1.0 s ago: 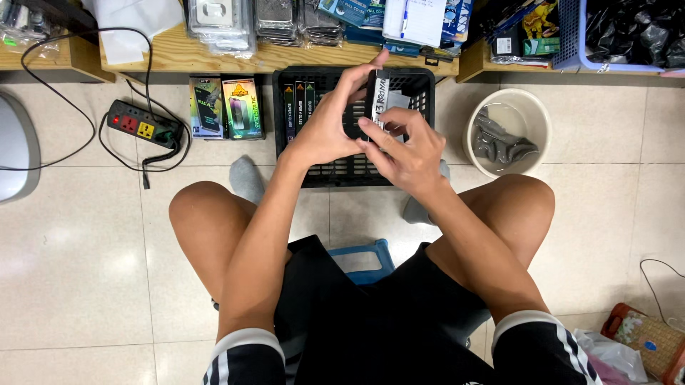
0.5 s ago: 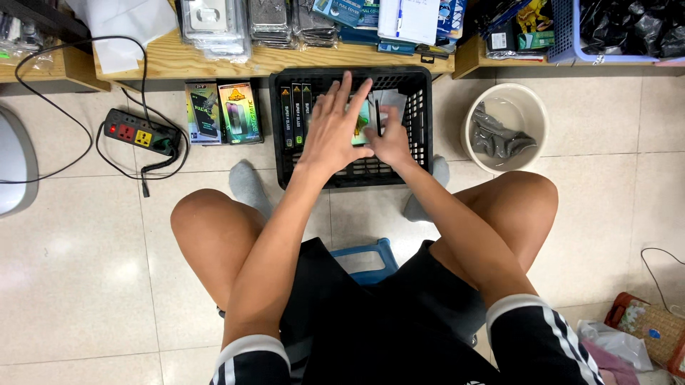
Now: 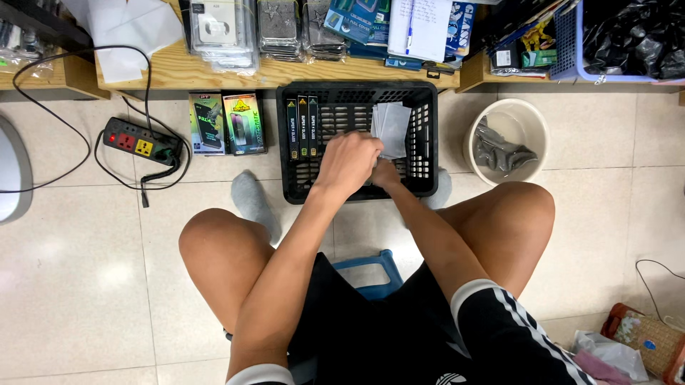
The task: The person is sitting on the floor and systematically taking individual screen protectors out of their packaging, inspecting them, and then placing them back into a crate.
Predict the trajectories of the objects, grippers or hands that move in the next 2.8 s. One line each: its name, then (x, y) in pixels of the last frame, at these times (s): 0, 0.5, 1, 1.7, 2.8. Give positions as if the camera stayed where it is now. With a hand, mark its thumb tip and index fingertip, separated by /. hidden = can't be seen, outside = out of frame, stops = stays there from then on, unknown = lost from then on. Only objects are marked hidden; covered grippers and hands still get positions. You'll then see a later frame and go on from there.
black screen protector box: (347, 162) (320, 175) (320, 166) stops
left hand: (376, 153)/(367, 164) (386, 169)/(378, 172) (397, 187)/(392, 182) (396, 187)/(389, 191) (390, 155)/(405, 146)
right hand: (375, 159)/(385, 145) (357, 165)/(360, 150) (352, 168)/(350, 152) (419, 61)/(425, 60) (427, 71)/(417, 84)

